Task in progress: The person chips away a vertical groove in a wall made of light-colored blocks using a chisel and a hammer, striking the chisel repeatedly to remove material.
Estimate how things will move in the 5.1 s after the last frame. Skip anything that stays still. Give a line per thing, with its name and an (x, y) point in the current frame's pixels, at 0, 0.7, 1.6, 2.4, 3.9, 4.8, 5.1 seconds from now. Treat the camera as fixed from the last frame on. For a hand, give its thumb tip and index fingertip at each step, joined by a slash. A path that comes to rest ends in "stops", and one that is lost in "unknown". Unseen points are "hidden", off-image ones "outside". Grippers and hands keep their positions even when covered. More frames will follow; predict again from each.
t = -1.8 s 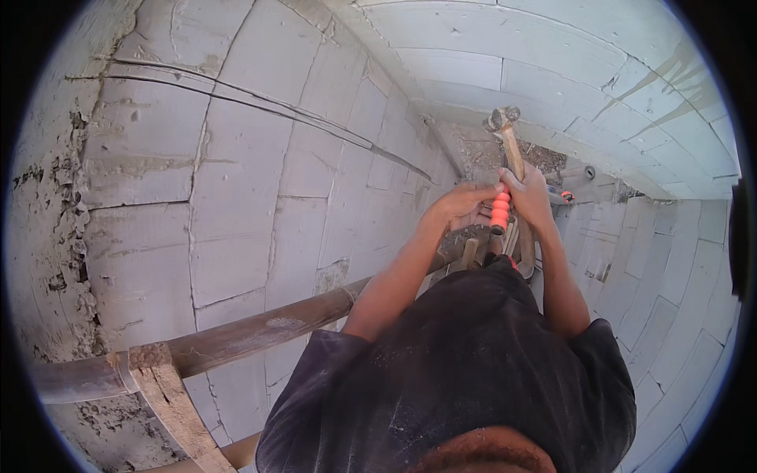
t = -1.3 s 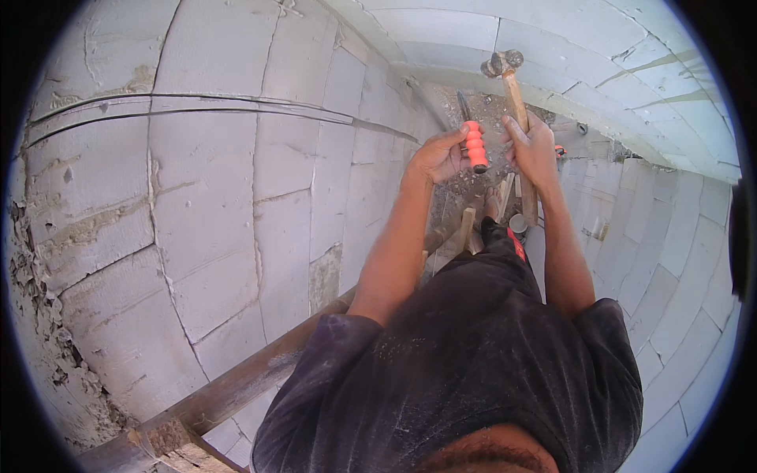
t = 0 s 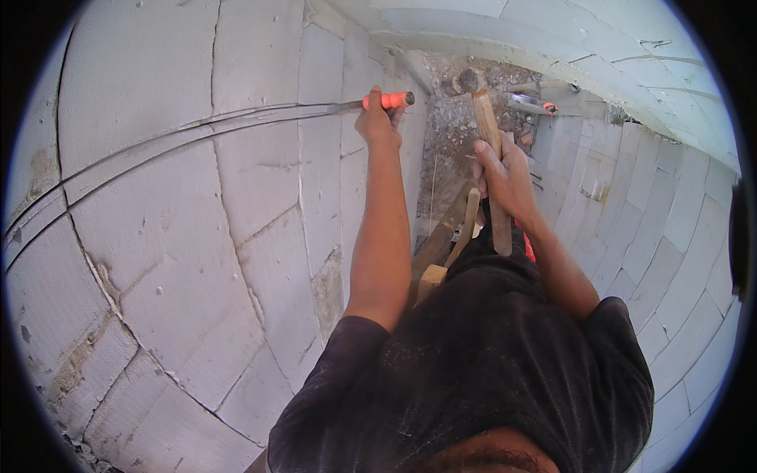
chisel with orange handle: (376, 102) (380, 97) (366, 100) (372, 96) (364, 93) (342, 100) (347, 100)
ball-peen hammer with wooden handle: (486, 124) (490, 119) (429, 119) (503, 126) (474, 126) (407, 115) (432, 108)
left hand: (377, 86)/(380, 95) (370, 84)/(377, 93) (359, 87)/(367, 98) (362, 82)/(371, 92) (353, 81)/(365, 88) (332, 88)/(340, 95) (340, 90)/(347, 96)
right hand: (478, 143)/(482, 154) (480, 137)/(471, 146) (430, 134)/(433, 146) (489, 146)/(484, 158) (465, 147)/(466, 159) (399, 139)/(409, 130) (427, 132)/(441, 130)

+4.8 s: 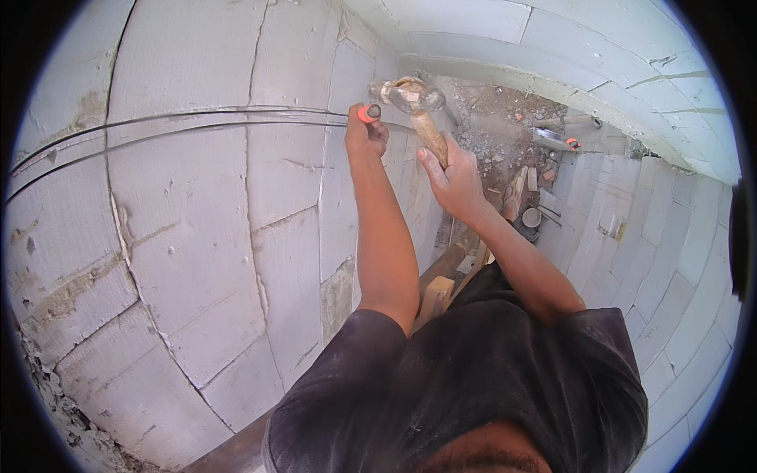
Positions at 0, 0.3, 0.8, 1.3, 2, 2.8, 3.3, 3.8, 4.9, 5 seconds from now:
chisel with orange handle: (368, 114) (373, 115) (425, 120) (388, 117) (378, 117) (382, 112) (377, 107) (370, 121) (369, 108) (368, 109)
ball-peen hammer with wooden handle: (426, 128) (450, 124) (506, 157) (499, 151) (430, 142) (506, 136) (474, 146) (450, 153) (417, 119) (433, 119)
left hand: (360, 102)/(367, 109) (368, 104)/(373, 110) (425, 108)/(427, 118) (384, 106)/(389, 115) (371, 106)/(380, 112) (375, 101)/(383, 111) (366, 96)/(378, 103) (362, 107)/(374, 116) (360, 95)/(369, 102) (360, 98)/(369, 104)
right hand: (416, 149)/(427, 144) (444, 146)/(458, 147) (499, 177)/(500, 183) (491, 171)/(497, 173) (422, 160)/(431, 156) (491, 163)/(492, 173) (447, 170)/(446, 161) (443, 180)/(445, 172) (417, 145)/(427, 136) (419, 145)/(428, 138)

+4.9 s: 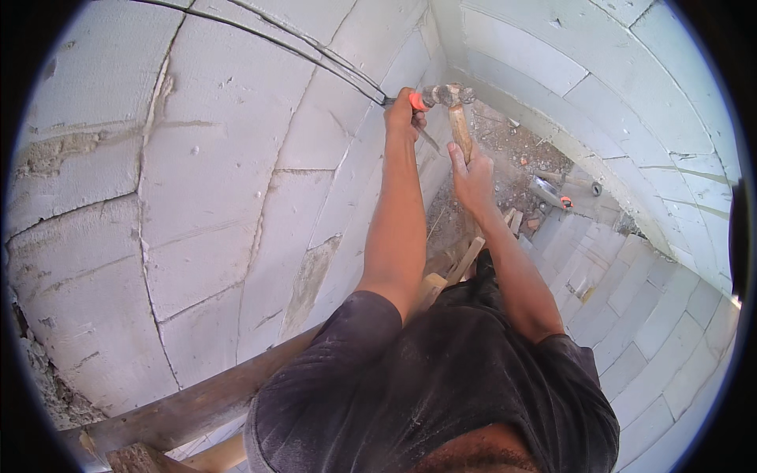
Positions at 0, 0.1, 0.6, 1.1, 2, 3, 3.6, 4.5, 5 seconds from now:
chisel with orange handle: (414, 102) (411, 103) (437, 113) (435, 108) (421, 103) (428, 108) (425, 91) (416, 88) (416, 82)
ball-peen hammer with wooden handle: (459, 127) (474, 132) (520, 168) (534, 175) (484, 140) (530, 174) (571, 197) (508, 136) (520, 156)
left hand: (410, 87)/(416, 97) (408, 90)/(414, 99) (436, 101)/(439, 111) (434, 94)/(438, 106) (415, 87)/(424, 99) (422, 93)/(428, 103) (416, 73)/(428, 86) (406, 71)/(415, 82) (405, 67)/(416, 78)
right hand: (452, 149)/(461, 144) (455, 149)/(462, 147) (507, 183)/(505, 190) (516, 195)/(512, 199) (473, 169)/(482, 160) (515, 189)/(510, 197) (540, 207)/(523, 205) (485, 159)/(489, 162) (490, 166)/(490, 164)

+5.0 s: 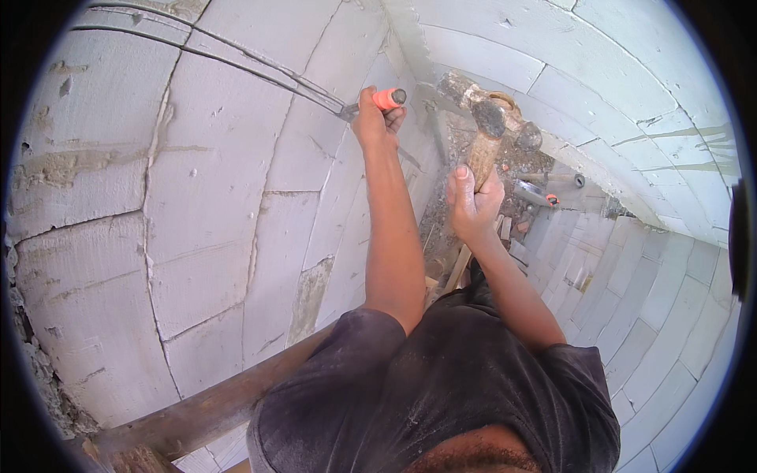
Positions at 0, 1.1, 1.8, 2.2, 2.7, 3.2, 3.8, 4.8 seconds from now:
chisel with orange handle: (382, 101) (385, 114) (394, 109) (381, 105) (379, 99) (358, 98) (359, 97) (380, 111)
ball-peen hammer with wooden handle: (484, 150) (454, 126) (527, 159) (478, 133) (456, 143) (466, 127) (459, 116) (509, 155)
left hand: (370, 87)/(382, 96) (382, 100)/(387, 110) (386, 93)/(393, 105) (368, 89)/(381, 98) (366, 85)/(382, 93) (346, 86)/(362, 93) (349, 85)/(362, 91) (371, 96)/(376, 107)
right hand: (457, 164)/(457, 163) (449, 152)/(457, 153) (508, 182)/(503, 194) (466, 163)/(464, 172) (447, 163)/(451, 155) (437, 152)/(444, 144) (434, 139)/(442, 137) (499, 181)/(501, 191)

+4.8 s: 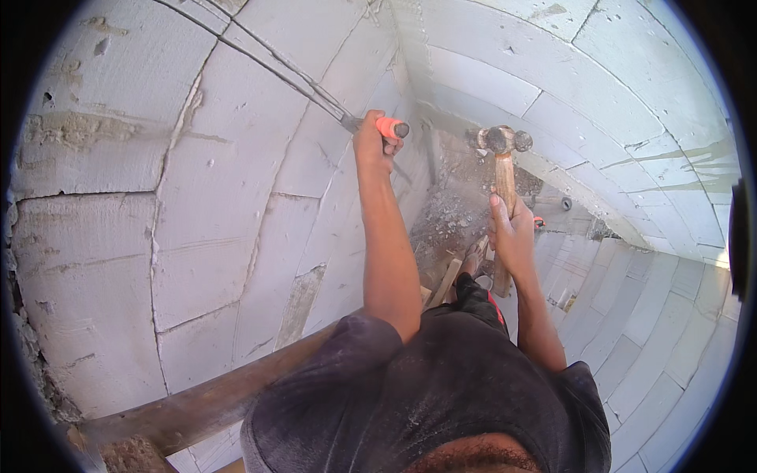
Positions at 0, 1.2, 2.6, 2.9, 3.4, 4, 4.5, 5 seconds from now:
chisel with orange handle: (387, 127) (368, 125) (382, 103) (383, 94) (362, 104) (379, 116) (413, 134) (445, 194)
ball-peen hammer with wooden handle: (504, 175) (439, 139) (461, 131) (503, 136) (495, 129) (487, 190) (500, 347) (506, 310)
left hand: (379, 112)/(384, 123) (364, 104)/(370, 112) (380, 88)/(390, 102) (368, 80)/(380, 93) (351, 85)/(363, 98) (370, 101)/(378, 115) (407, 114)/(414, 134) (452, 175)/(444, 190)
right hand: (494, 198)/(495, 208) (429, 161)/(443, 148) (475, 165)/(477, 167) (510, 160)/(497, 149) (450, 162)/(457, 165) (495, 212)/(509, 203) (498, 344)/(507, 341) (500, 315)/(505, 320)

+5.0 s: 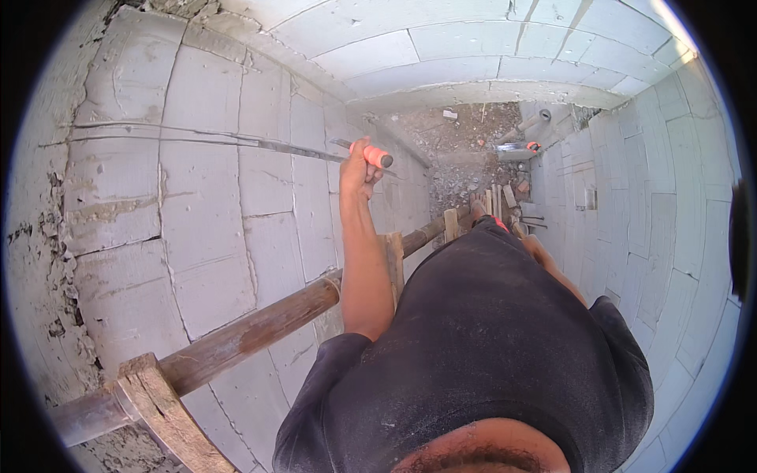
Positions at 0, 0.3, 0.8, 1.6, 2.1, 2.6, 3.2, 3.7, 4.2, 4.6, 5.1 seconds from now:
chisel with orange handle: (369, 154) (328, 140) (289, 131) (283, 130) (282, 125) (294, 136) (300, 131) (298, 141) (301, 143) (282, 150) (280, 142)
ball-peen hammer with wooden handle: (520, 231) (511, 199) (471, 161) (346, 72) (310, 98) (392, 111) (382, 105) (376, 114) (360, 121) (357, 134) (309, 138)
left hand: (365, 137)/(367, 151) (317, 126)/(327, 138) (275, 129)/(288, 130) (271, 129)/(284, 127) (271, 124)/(282, 123) (280, 134)/(292, 135) (286, 124)/(296, 128) (283, 137)/(295, 142) (285, 137)/(295, 141) (269, 140)/(281, 149) (272, 136)/(282, 144)
right hand: (517, 238)/(525, 240) (504, 206)/(512, 216) (472, 174)/(480, 178) (328, 114)/(336, 110) (327, 115)/(337, 100) (394, 130)/(403, 140) (387, 123)/(396, 136) (379, 134)/(385, 139) (363, 142)/(372, 143) (352, 168)/(351, 148) (324, 153)/(332, 139)

